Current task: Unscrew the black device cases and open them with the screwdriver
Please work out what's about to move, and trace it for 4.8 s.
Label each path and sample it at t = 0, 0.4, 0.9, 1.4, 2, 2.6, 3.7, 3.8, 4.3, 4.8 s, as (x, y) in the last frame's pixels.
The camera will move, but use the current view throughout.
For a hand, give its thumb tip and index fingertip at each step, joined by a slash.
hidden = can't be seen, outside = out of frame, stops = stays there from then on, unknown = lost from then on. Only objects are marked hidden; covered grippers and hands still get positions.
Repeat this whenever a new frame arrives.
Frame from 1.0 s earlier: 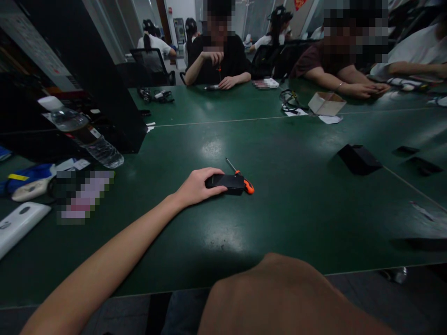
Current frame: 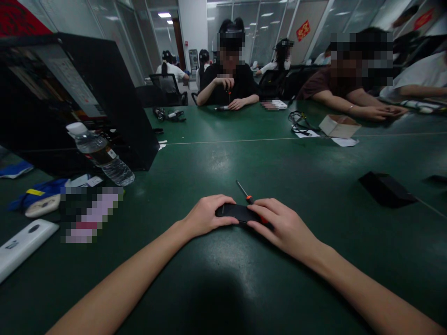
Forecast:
left hand: (239, 224)/(236, 206) (239, 226)/(236, 207) (240, 227)/(237, 209) (240, 231)/(238, 209) (238, 218)/(236, 205) (229, 197)/(230, 202) (227, 200)/(227, 204) (228, 201)/(227, 206) (228, 202)/(227, 210) (229, 201)/(228, 214)
right hand: (251, 223)/(246, 209) (250, 223)/(248, 210) (247, 227)/(246, 213) (246, 226)/(248, 214) (250, 221)/(249, 210) (254, 211)/(248, 198) (258, 213)/(249, 199) stops

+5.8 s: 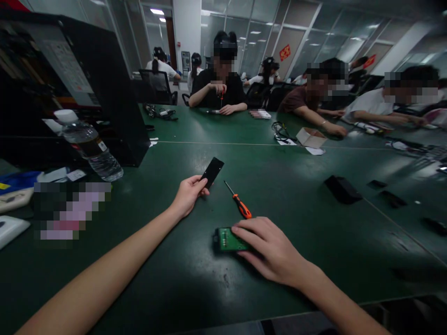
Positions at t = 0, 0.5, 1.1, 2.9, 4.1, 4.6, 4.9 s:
black case base with green circuit board: (234, 239) (372, 222) (376, 223) stops
black case lid: (212, 172) (216, 183) (249, 235) hidden hidden hidden (369, 216)
left hand: (211, 179)/(210, 181) (214, 189)/(215, 184) (232, 218)/(241, 218) (239, 221)/(241, 223) stops
right hand: (243, 251)/(231, 231) (365, 225)/(366, 212) (309, 227)/(298, 212) unknown

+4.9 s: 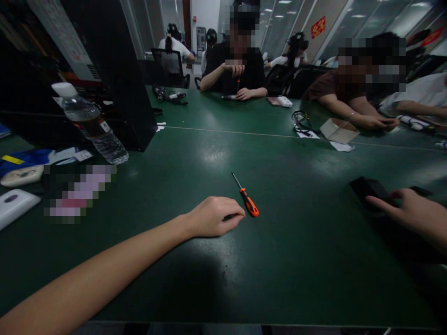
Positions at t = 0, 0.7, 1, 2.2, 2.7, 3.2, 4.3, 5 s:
black device case: (374, 195) (245, 186) (226, 197) (232, 202) (231, 201) (230, 202) (235, 200) (236, 201)
smartphone with pink screen: (82, 192) (82, 192) (82, 192) (82, 192) (76, 199) (51, 224) (51, 216) (51, 216)
clear plastic water bottle: (92, 125) (92, 125) (92, 125) (92, 125) (92, 125) (92, 125) hidden (87, 133)
left hand: (242, 219)/(246, 222) (233, 198)/(232, 172) (227, 200)/(230, 182) (150, 182)/(142, 173) (74, 211)/(50, 205) (91, 176)/(59, 156) unknown
right hand: (364, 197)/(389, 201) (246, 211)/(241, 194) (240, 226)/(230, 215) (247, 215)/(237, 199) (246, 216)/(236, 201) (246, 216)/(236, 201) (247, 217)/(237, 200) (245, 219)/(230, 210)

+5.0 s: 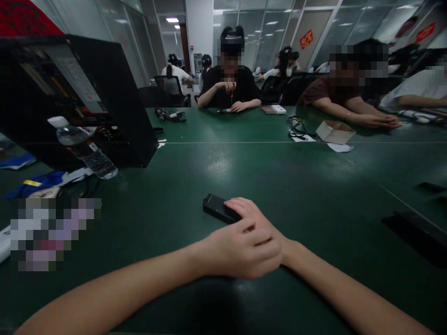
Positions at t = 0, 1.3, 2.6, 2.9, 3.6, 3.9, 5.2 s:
black device case: (223, 208) (222, 208) (216, 202) (216, 202) (216, 203) (214, 205) (219, 200)
orange and black screwdriver: (230, 232) (230, 232) (230, 232) (231, 230) (231, 230) (262, 202) (270, 186)
left hand: (276, 263)/(273, 255) (219, 210)/(220, 192) (217, 208)/(216, 194) (216, 207)/(216, 193) (217, 208)/(216, 194) (215, 213)/(214, 198) (221, 204)/(221, 191)
right hand: (238, 227)/(223, 218) (238, 234)/(234, 202) (239, 235)/(241, 227) (242, 230)/(239, 226) (243, 230)/(238, 224) (273, 194)/(269, 195) (283, 171)/(283, 165)

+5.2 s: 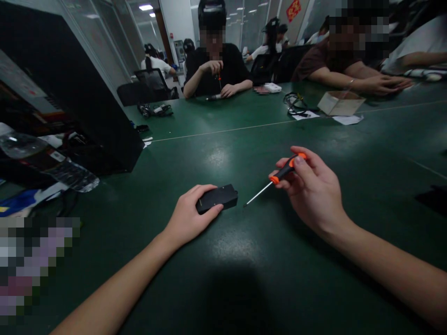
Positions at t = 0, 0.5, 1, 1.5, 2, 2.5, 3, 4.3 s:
black device case: (217, 199) (224, 185) (225, 187) (225, 187) (224, 188) (224, 189) (226, 191) (225, 192)
orange and black screwdriver: (278, 176) (237, 145) (246, 141) (241, 147) (239, 146) (235, 145) (235, 160) (224, 165)
left hand: (220, 205)/(219, 188) (228, 190)/(228, 177) (227, 191)/(227, 178) (229, 193)/(227, 179) (228, 195)/(227, 181) (228, 196)/(228, 181) (228, 200)/(229, 183) (229, 200)/(227, 185)
right hand: (294, 154)/(292, 147) (237, 133)/(231, 122) (252, 133)/(248, 119) (244, 142)/(241, 132) (241, 147)/(225, 142) (230, 149)/(221, 144) (227, 152)/(225, 157) (234, 165)/(210, 165)

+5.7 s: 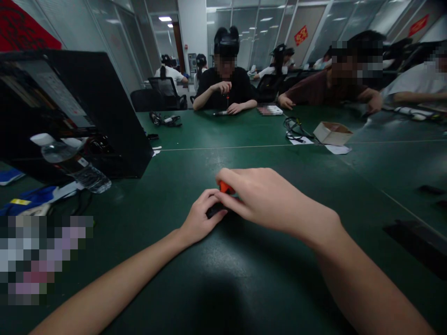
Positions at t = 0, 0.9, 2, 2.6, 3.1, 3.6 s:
orange and black screwdriver: (224, 188) (256, 181) (274, 196) (256, 198) (260, 197) (254, 202)
right hand: (220, 193)/(224, 189) (254, 174)/(256, 174) (278, 185)/(289, 186) (259, 186)/(266, 190) (263, 184)/(266, 188) (258, 194)/(255, 199)

